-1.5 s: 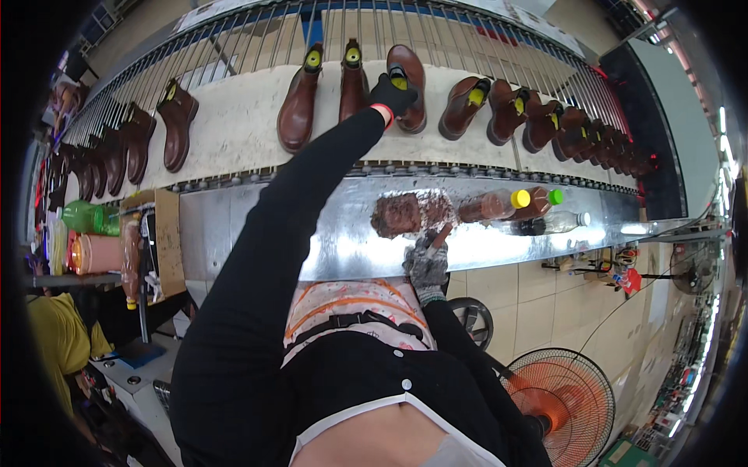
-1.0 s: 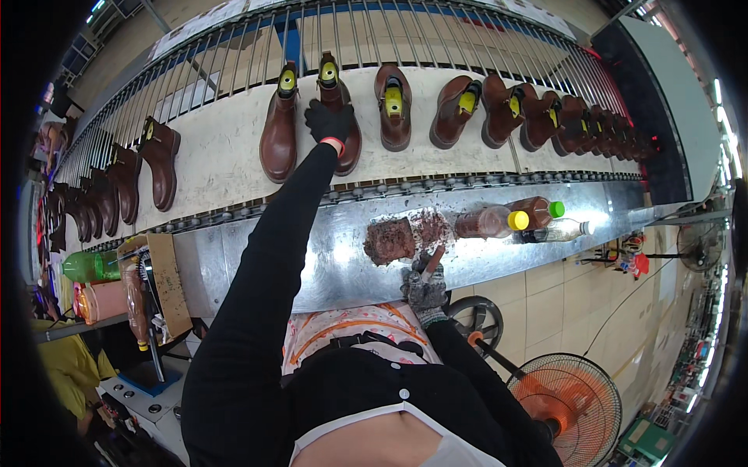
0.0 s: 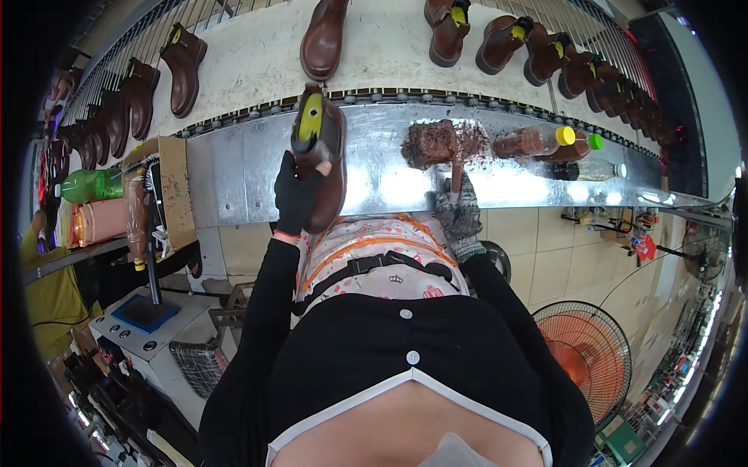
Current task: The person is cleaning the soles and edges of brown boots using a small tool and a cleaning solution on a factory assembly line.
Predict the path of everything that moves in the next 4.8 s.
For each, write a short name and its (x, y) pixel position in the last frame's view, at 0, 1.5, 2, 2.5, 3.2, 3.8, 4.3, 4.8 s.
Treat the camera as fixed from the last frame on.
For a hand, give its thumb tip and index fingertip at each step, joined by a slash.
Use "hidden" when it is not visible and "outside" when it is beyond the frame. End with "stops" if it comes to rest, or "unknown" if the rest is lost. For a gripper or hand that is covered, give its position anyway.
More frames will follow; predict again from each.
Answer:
syringe-like tool with brown filling: (456, 181) (435, 179) (422, 182) (420, 182) (363, 166) (377, 180) (389, 183) (407, 176)
brown ankle boot: (319, 158) (335, 174) (338, 177) (335, 174) (300, 139) (299, 134) (300, 135) (312, 135)
left hand: (324, 163)/(301, 143) (249, 208)/(314, 188) (249, 211)/(315, 189) (246, 203)/(310, 183) (198, 120)/(248, 122) (202, 97)/(241, 99) (209, 100)/(242, 97) (246, 97)/(235, 90)
right hand: (439, 194)/(455, 174) (453, 234)/(441, 188) (442, 238)/(425, 195) (473, 239)/(432, 192) (402, 185)/(370, 176) (396, 186)/(377, 189) (431, 170)/(390, 183) (460, 156)/(409, 166)

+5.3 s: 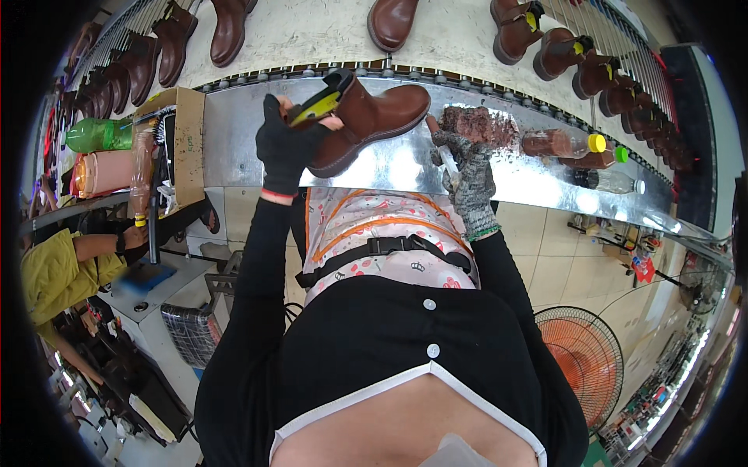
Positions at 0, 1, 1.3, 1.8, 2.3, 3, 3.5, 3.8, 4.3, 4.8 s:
syringe-like tool with brown filling: (441, 142) (435, 176) (454, 193) (459, 198) (509, 169) (494, 164) (489, 170) (491, 164) (483, 167) (473, 186)
brown ankle boot: (365, 119) (374, 136) (384, 130) (385, 116) (406, 82) (484, 12) (491, 19) stops
brown ankle boot: (393, 22) (393, 22) (393, 22) (393, 22) (393, 22) (393, 22) outside (422, 7) (334, 107) (343, 122)
left hand: (337, 120)/(288, 108) (361, 182)/(356, 154) (379, 169)/(377, 146) (369, 140)/(373, 129) (386, 113)/(388, 91) (482, 19)/outside (427, 25)/outside (407, 37)/(382, 9) (349, 141)/(317, 113) (306, 51)/(335, 45)
right hand: (459, 143)/(437, 140) (497, 159)/(436, 172) (477, 201)/(454, 198) (469, 228)/(460, 202) (484, 180)/(503, 160) (469, 170)/(481, 160) (467, 173)/(478, 164) (471, 169)/(477, 162) (470, 179)/(488, 160) (468, 200)/(482, 178)

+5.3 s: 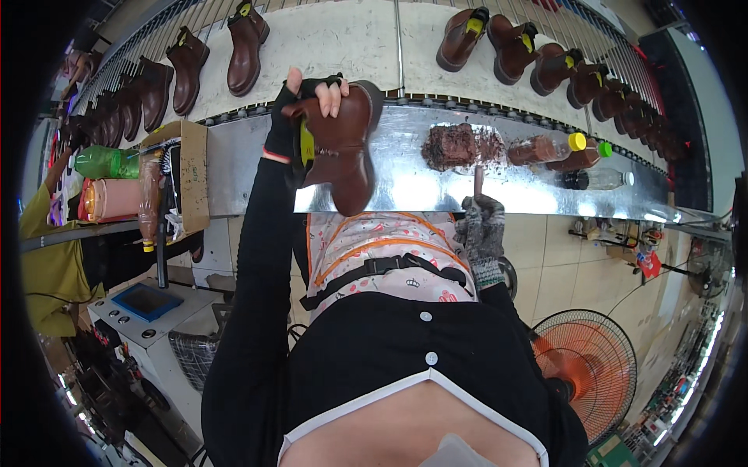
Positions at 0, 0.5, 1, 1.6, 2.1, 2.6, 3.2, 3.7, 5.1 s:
syringe-like tool with brown filling: (478, 187) (449, 168) (435, 165) (402, 152) (368, 159) (385, 172) (410, 184) (429, 178) (449, 208)
brown ankle boot: (341, 142) (352, 152) (355, 152) (331, 140) (313, 135) (311, 137) (329, 133) (337, 132) (381, 159)
left hand: (296, 70)/(322, 116) (303, 100)/(338, 158) (306, 104)/(339, 159) (269, 84)/(304, 133) (239, 93)/(268, 123) (234, 95)/(264, 116) (240, 82)/(281, 87) (292, 83)/(273, 79) (375, 193)/(367, 172)
right hand: (469, 209)/(473, 200) (458, 221)/(447, 179) (445, 215)/(432, 179) (436, 192)/(407, 166) (395, 174)/(370, 168) (411, 174)/(388, 182) (451, 177)/(414, 186) (485, 164)/(432, 171) (473, 215)/(451, 214)

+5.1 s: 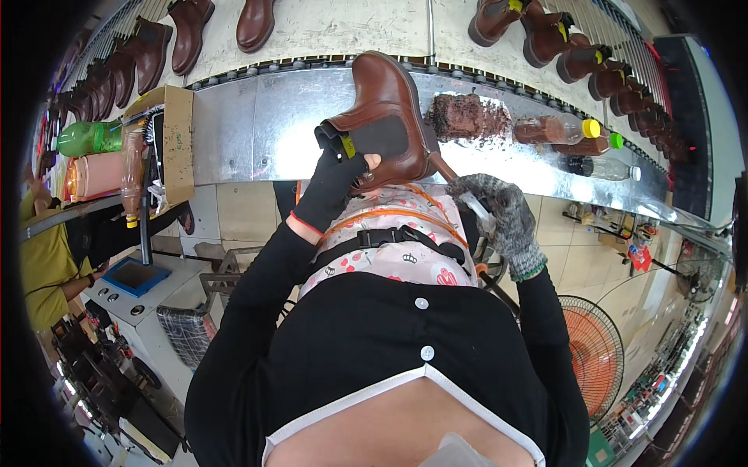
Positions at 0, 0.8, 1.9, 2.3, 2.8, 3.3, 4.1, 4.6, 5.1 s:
syringe-like tool with brown filling: (456, 183) (495, 163) (481, 144) (486, 149) (473, 152) (477, 151) (467, 159) (482, 165) (484, 165)
brown ankle boot: (383, 124) (386, 74) outside stops
left hand: (375, 160)/(366, 137) (363, 83)/(369, 76) (290, 335)/(347, 321) outside/(302, 450) outside/(266, 458) outside (118, 391)/(152, 395) (90, 268)/(118, 276) (115, 225)/(138, 223)
right hand: (484, 194)/(456, 189) (484, 196)/(504, 158) (465, 160)/(474, 148) (473, 160)/(478, 149) (464, 170)/(470, 157) (468, 167)/(479, 155) (460, 173)/(472, 160) (467, 174)/(479, 163) (466, 172)/(479, 163)

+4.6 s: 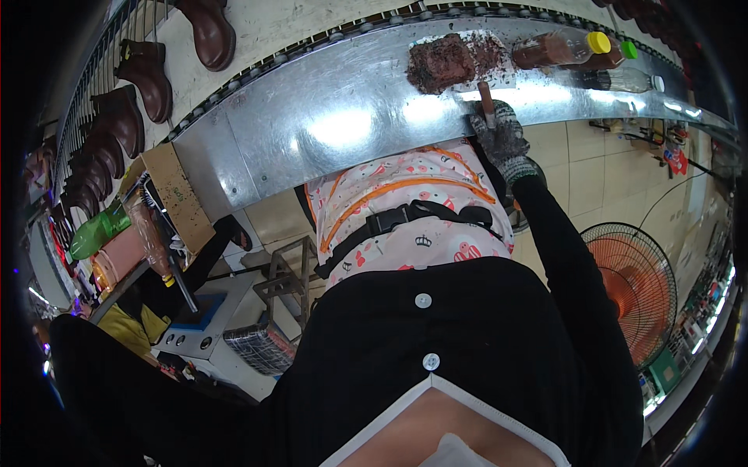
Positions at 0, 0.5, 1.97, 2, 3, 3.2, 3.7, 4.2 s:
syringe-like tool with brown filling: (486, 103) (488, 102) (498, 95) (499, 95) (496, 95) (497, 98) (505, 99) (405, 70)
left hand: (142, 363)/(165, 360) (147, 315)/(163, 306) (324, 75)/(303, 55) (325, 76)/(304, 56) (322, 82)/(304, 63) (324, 82)/(304, 63) (341, 91)/(328, 66) (400, 117)/(396, 79)
right hand: (472, 116)/(483, 101) (471, 115)/(482, 101) (480, 109)/(487, 97) (481, 108)/(488, 97) (479, 109)/(485, 99) (479, 109)/(487, 99) (485, 109)/(492, 102) (395, 106)/(387, 79)

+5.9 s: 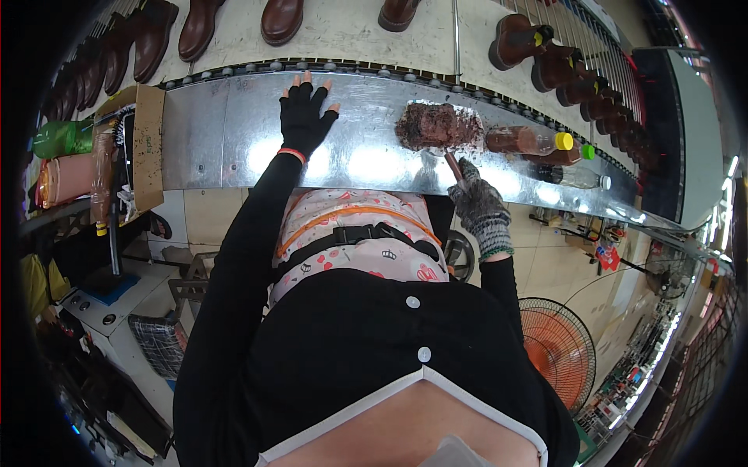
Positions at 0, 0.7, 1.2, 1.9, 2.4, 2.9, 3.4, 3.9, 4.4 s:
syringe-like tool with brown filling: (456, 170) (451, 177) (443, 174) (398, 148) (398, 152) (396, 150) (387, 156) (381, 153) (390, 148)
brown ankle boot: (283, 20) (283, 20) (283, 20) (283, 20) (283, 20) (283, 20) outside outside (300, 91)
right hand: (455, 188)/(466, 164) (452, 194)/(463, 169) (443, 193)/(453, 168) (384, 164)/(384, 153) (384, 172)/(389, 159) (384, 168)/(388, 134) (378, 172)/(379, 142) (377, 171)/(382, 154) (381, 163)/(383, 144)

